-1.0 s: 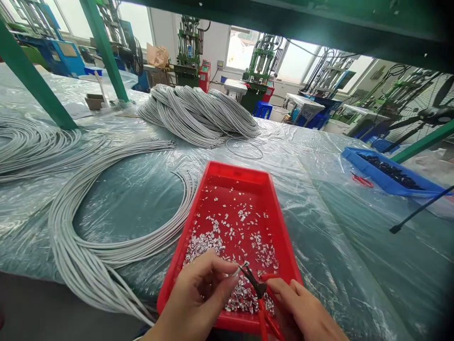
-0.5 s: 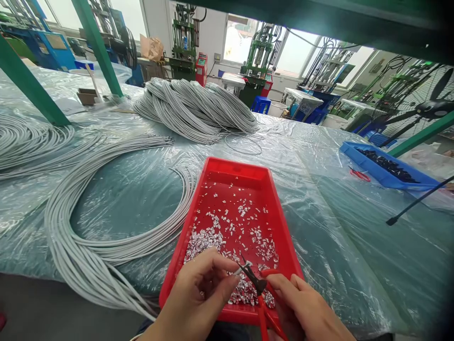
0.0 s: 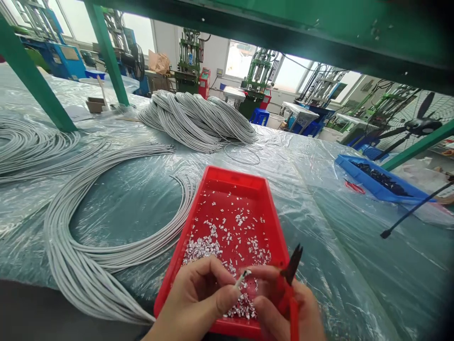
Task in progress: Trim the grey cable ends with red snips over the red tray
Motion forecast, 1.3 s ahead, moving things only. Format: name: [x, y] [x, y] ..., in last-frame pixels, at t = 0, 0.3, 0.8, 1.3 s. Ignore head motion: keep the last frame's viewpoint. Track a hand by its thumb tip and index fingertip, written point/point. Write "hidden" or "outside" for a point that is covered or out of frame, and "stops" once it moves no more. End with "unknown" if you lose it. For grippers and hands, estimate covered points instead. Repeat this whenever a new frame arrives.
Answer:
red-handled snips: [289, 287] [265, 270] [249, 295] [253, 307]
bunch of grey cables: [238, 282] [225, 297] [220, 298] [216, 319]
left hand: [240, 287]/[227, 293] [231, 265]/[232, 267] [215, 275]/[216, 287] [222, 288]/[214, 298]
right hand: [246, 296]/[243, 282] [237, 272]/[232, 275] [220, 278]/[227, 283] [215, 307]/[216, 307]

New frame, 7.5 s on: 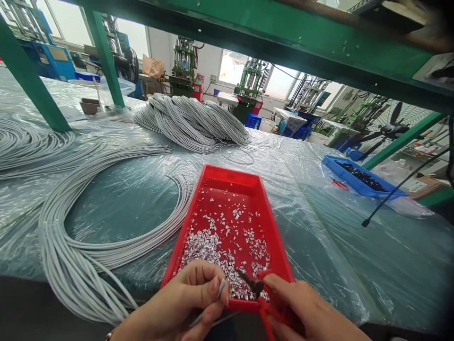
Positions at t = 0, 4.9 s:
bunch of grey cables: [219, 292] [211, 277]
left hand: [227, 278]/[225, 306] [240, 291]/[226, 288]

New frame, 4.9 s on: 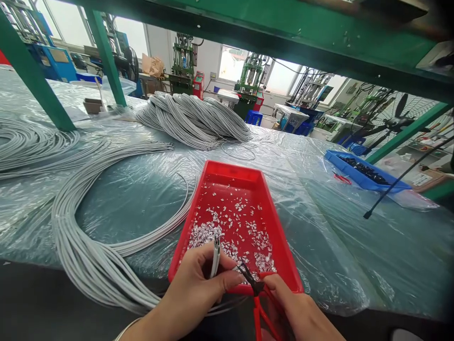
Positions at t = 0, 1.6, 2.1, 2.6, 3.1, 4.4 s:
red-handled snips: hidden [262, 290] [266, 290] [269, 264] [275, 259] [273, 259]
bunch of grey cables: [215, 261] [217, 260] [218, 256] [219, 256] [215, 252] [219, 251]
left hand: [243, 273]/[230, 271] [244, 265]/[233, 269] [241, 268]/[233, 272] [241, 263]/[235, 279] [235, 258]/[232, 266] [242, 258]/[233, 265]

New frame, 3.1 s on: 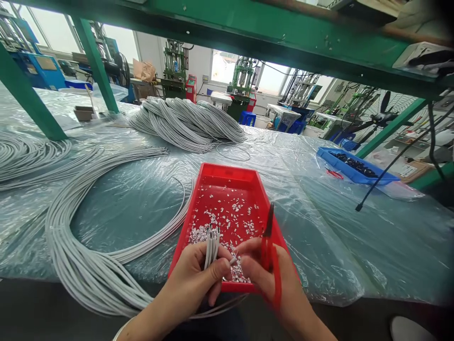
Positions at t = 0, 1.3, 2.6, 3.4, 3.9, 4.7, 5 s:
red-handled snips: [270, 254] [268, 254] [271, 259] [269, 262] [274, 244] [270, 273] [260, 280]
bunch of grey cables: [212, 252] [217, 251] [215, 263] [211, 248] [221, 262] [208, 251] [212, 253]
left hand: [232, 256]/[230, 264] [238, 256]/[230, 264] [227, 257]/[233, 269] [234, 247]/[232, 244] [243, 269]/[235, 269] [230, 257]/[229, 253] [236, 257]/[234, 254]
right hand: [234, 260]/[236, 256] [237, 250]/[238, 253] [238, 258]/[245, 263] [267, 277]/[253, 238] [256, 260]/[257, 244] [265, 293]/[254, 245] [264, 312]/[249, 265]

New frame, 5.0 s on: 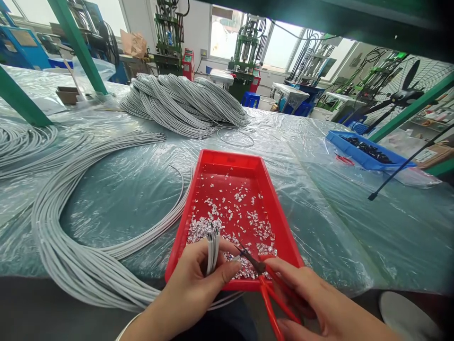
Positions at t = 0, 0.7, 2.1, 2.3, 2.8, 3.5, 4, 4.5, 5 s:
red-handled snips: [267, 282] [278, 279] [293, 269] [307, 268] [299, 262] [285, 310] [283, 306] [295, 280] [279, 265]
bunch of grey cables: [213, 254] [216, 250] [218, 265] [228, 270] [225, 280] [222, 274] [223, 274] [219, 264] [228, 281]
left hand: [240, 260]/[238, 255] [245, 258]/[241, 252] [244, 262]/[241, 251] [253, 277]/[249, 271] [255, 282]/[249, 279] [245, 274]/[250, 272] [249, 272]/[250, 272] [246, 262]/[246, 261] [253, 284]/[245, 288]
right hand: [273, 322]/[254, 263] [279, 300]/[256, 268] [294, 297]/[276, 243] [276, 280]/[282, 257] [284, 270]/[274, 238] outside/[267, 284] outside/[270, 277] [285, 285]/[270, 253] [251, 295]/[262, 253]

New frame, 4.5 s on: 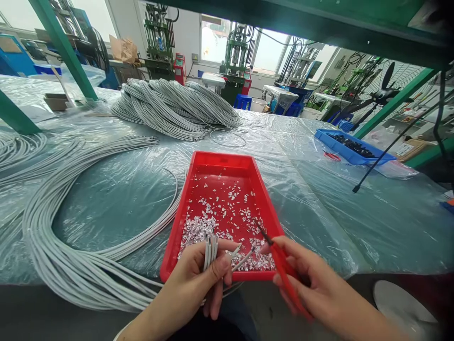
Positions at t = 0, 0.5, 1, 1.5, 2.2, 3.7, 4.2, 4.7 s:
red-handled snips: [281, 265] [264, 251] [259, 278] [255, 304] [272, 300] hidden [238, 302] [262, 298]
bunch of grey cables: [211, 256] [219, 269] [205, 263] [203, 273] [202, 296] [173, 293] [178, 290] [182, 290]
left hand: [235, 251]/[237, 252] [241, 270]/[236, 276] [229, 260]/[224, 260] [231, 273]/[220, 278] [224, 311]/[223, 322] [199, 272]/[196, 301] [195, 283]/[197, 303] [210, 292]/[214, 306]
right hand: [271, 270]/[259, 244] [238, 279]/[249, 242] unknown

